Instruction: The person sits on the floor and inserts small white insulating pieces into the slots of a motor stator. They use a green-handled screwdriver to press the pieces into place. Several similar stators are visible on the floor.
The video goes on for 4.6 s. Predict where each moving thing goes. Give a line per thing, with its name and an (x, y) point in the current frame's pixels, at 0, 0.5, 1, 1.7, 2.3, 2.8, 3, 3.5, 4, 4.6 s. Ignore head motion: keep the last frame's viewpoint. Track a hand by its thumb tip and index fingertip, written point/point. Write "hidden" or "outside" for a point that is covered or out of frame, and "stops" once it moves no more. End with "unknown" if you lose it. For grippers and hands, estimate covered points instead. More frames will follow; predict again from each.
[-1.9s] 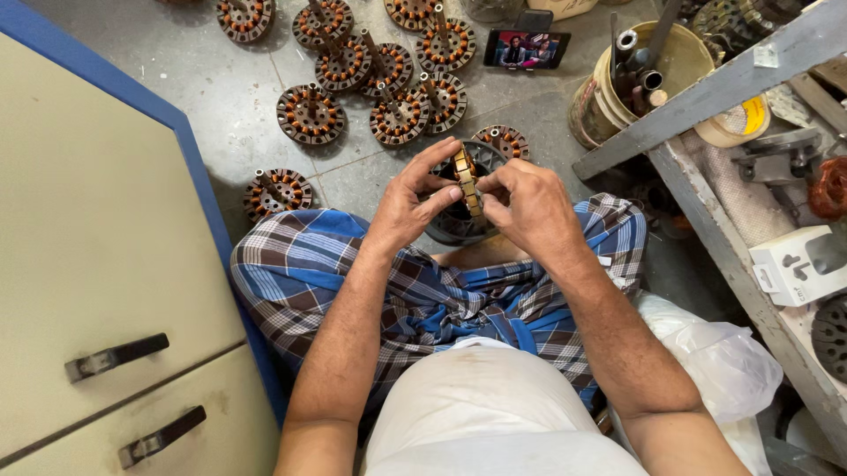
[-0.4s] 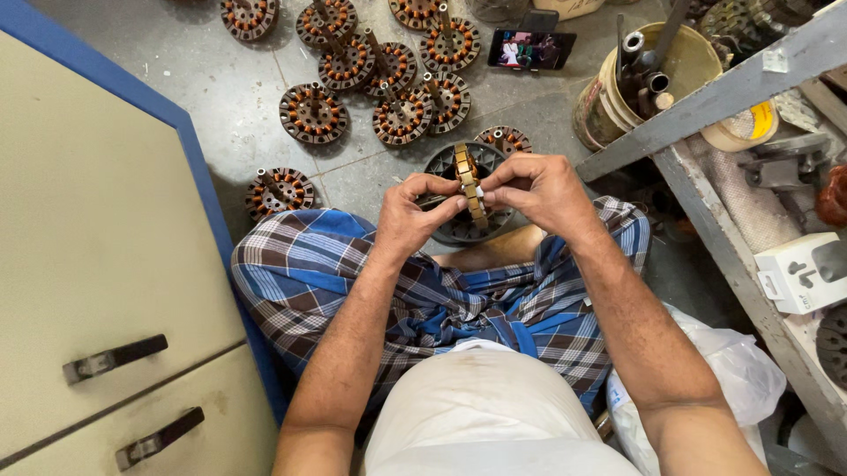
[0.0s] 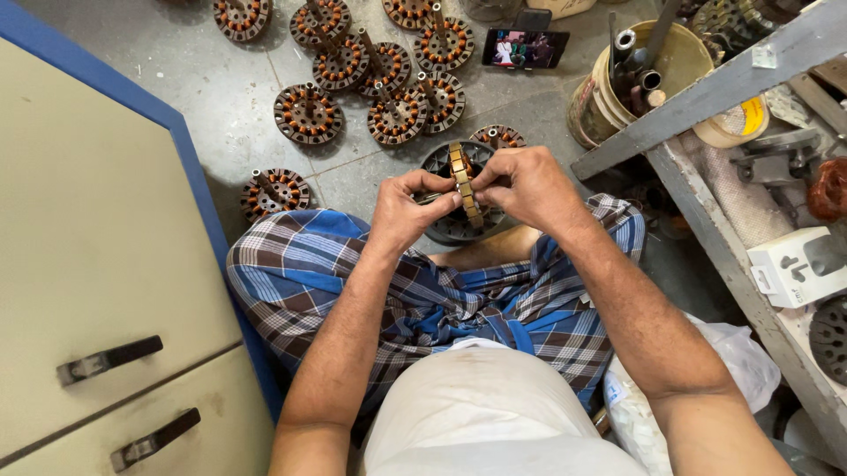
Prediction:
copper-wound motor stator with shaft: (464, 185) (464, 186) (463, 182) (464, 183) (466, 186) (483, 185) (485, 192) (482, 188) (482, 188) (474, 188)
small white insulating piece: hidden hidden hidden hidden hidden (613, 261) (607, 266) (572, 264) (507, 258) (492, 201)
left hand: (455, 198)/(452, 188) (458, 197)/(449, 185) (445, 189)/(449, 178) (455, 192)/(451, 182) (447, 181)/(436, 150) (503, 234)/(477, 130) (502, 242)/(483, 143) (501, 238)/(499, 220) (499, 261)/(496, 255) (465, 205)/(461, 136)
right hand: (478, 196)/(477, 185) (482, 193)/(482, 181) (481, 187)/(480, 178) (477, 188)/(481, 180) (574, 236)/(576, 223) (623, 270)/(629, 262) (601, 273)/(618, 265) (573, 269)/(581, 259) (514, 263)/(516, 229) (497, 208)/(497, 195)

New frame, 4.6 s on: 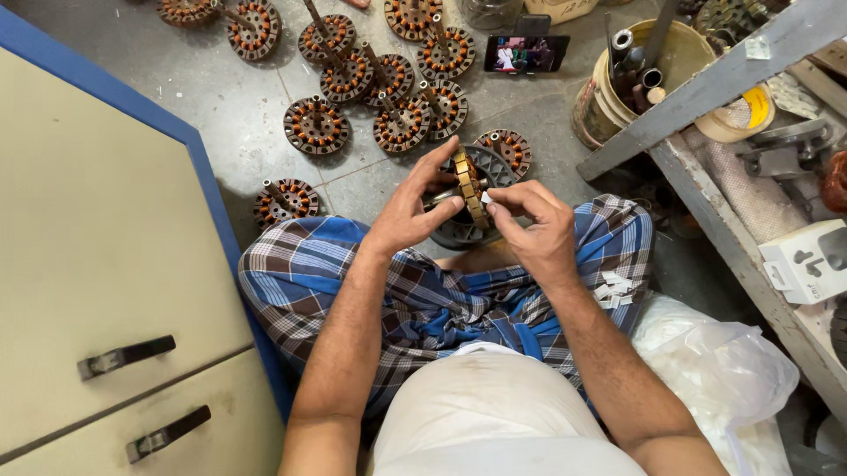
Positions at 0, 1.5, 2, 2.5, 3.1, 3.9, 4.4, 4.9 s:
left hand: (461, 204)/(455, 137) (461, 196)/(457, 148) (461, 194)/(457, 148) (459, 195)/(453, 148) (463, 203)/(453, 170) (462, 199)/(453, 181) stops
right hand: (493, 205)/(492, 192) (484, 201)/(484, 191) (483, 198)/(486, 190) (487, 194)/(479, 181) (489, 193)/(482, 180) (491, 186)/(484, 182) (484, 193)/(480, 185) (477, 188)/(477, 173)

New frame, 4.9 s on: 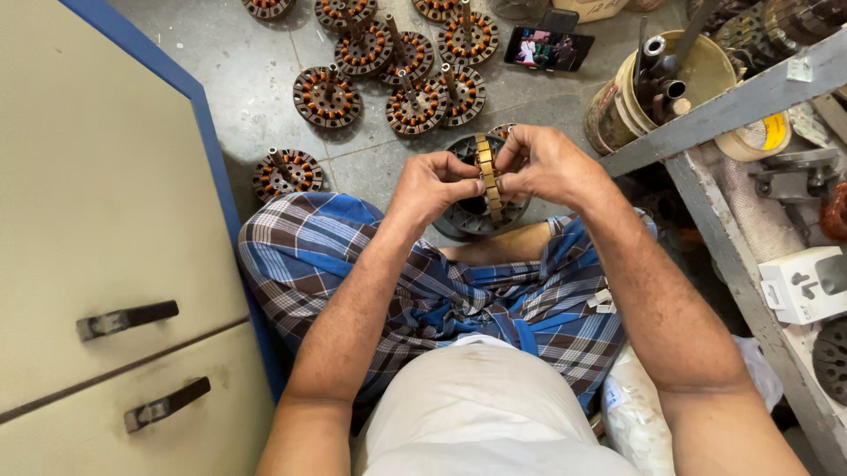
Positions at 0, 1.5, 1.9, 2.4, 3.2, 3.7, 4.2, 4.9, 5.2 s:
small white insulating piece: hidden (631, 292) (616, 302) (587, 289) (529, 283) (510, 201) (506, 191) stops
left hand: (481, 185)/(476, 176) (510, 227)/(495, 130) (504, 241)/(480, 134) (526, 264)/(525, 250) (523, 284)/(522, 272) (478, 196)/(483, 136) (489, 201)/(491, 138) stops
right hand: (501, 184)/(502, 168) (629, 300)/(636, 284) (622, 304)/(627, 292) (594, 297)/(590, 278) (536, 282)/(539, 271) (516, 210)/(517, 196) (510, 201)/(513, 191) stops

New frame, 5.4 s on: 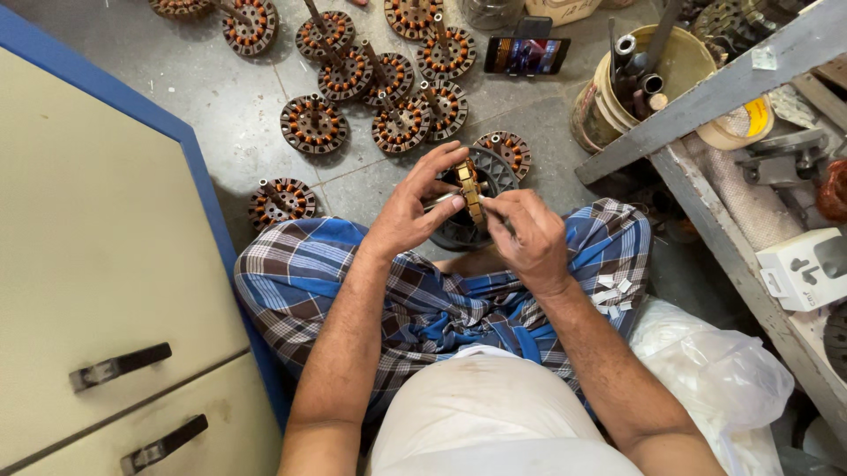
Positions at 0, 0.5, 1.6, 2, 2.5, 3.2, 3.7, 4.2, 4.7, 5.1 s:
left hand: (464, 203)/(464, 151) (464, 200)/(464, 152) (467, 201)/(464, 156) (463, 208)/(451, 176) (462, 207)/(452, 178) (461, 204)/(455, 194) (462, 197)/(453, 186) (451, 183)/(451, 170) (441, 178)/(439, 151) (436, 174)/(433, 145)
right hand: (488, 212)/(489, 198) (487, 209)/(489, 197) (488, 202)/(486, 191) (489, 203)/(485, 191) (490, 198)/(483, 186) (483, 200)/(483, 189) (483, 193)/(483, 173) (585, 247)/(588, 235) (601, 279)/(601, 264) (608, 274)/(607, 254)

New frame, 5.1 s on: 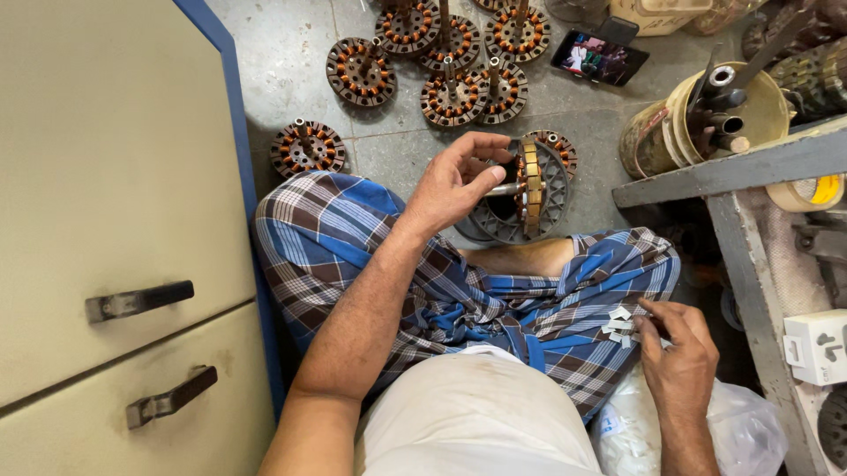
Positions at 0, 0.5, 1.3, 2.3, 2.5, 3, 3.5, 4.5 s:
copper-wound motor stator with shaft: (529, 186) (530, 197) (530, 197) (530, 197) (530, 197) (530, 197) (524, 201) (515, 217)
small white insulating piece: (638, 311) (601, 318) (600, 347) (591, 296) (590, 287) (601, 297) (570, 248) (549, 232)
small white insulating piece: hidden hidden hidden (637, 294) (644, 304) (652, 306) (662, 310) (662, 310)
left hand: (501, 173)/(505, 141) (574, 303)/(574, 286) (600, 353)/(596, 340) (590, 294)/(584, 290) (583, 288)/(579, 285) (592, 296)/(592, 291) (549, 248)/(538, 173) (524, 241)/(539, 172)
right hand: (638, 319)/(644, 299) (602, 327)/(630, 301) (603, 349)/(612, 342) (650, 302)/(649, 289) (653, 306)/(658, 297) (650, 306)/(653, 285) (573, 260)/(577, 242) (556, 242)/(558, 233)

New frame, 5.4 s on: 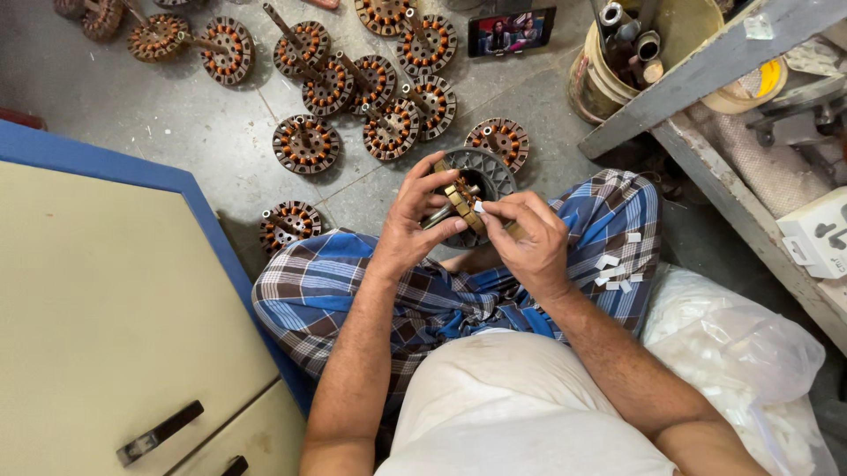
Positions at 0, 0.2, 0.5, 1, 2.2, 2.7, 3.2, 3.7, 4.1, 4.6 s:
right hand: (485, 215)/(488, 204) (484, 213)/(491, 205) (486, 215)/(492, 206) (489, 213)/(493, 204) (496, 214)/(486, 198) (474, 198)/(482, 196) (478, 198)/(481, 199) (499, 205)/(490, 191) (497, 212)/(487, 201) (491, 214)/(482, 201)

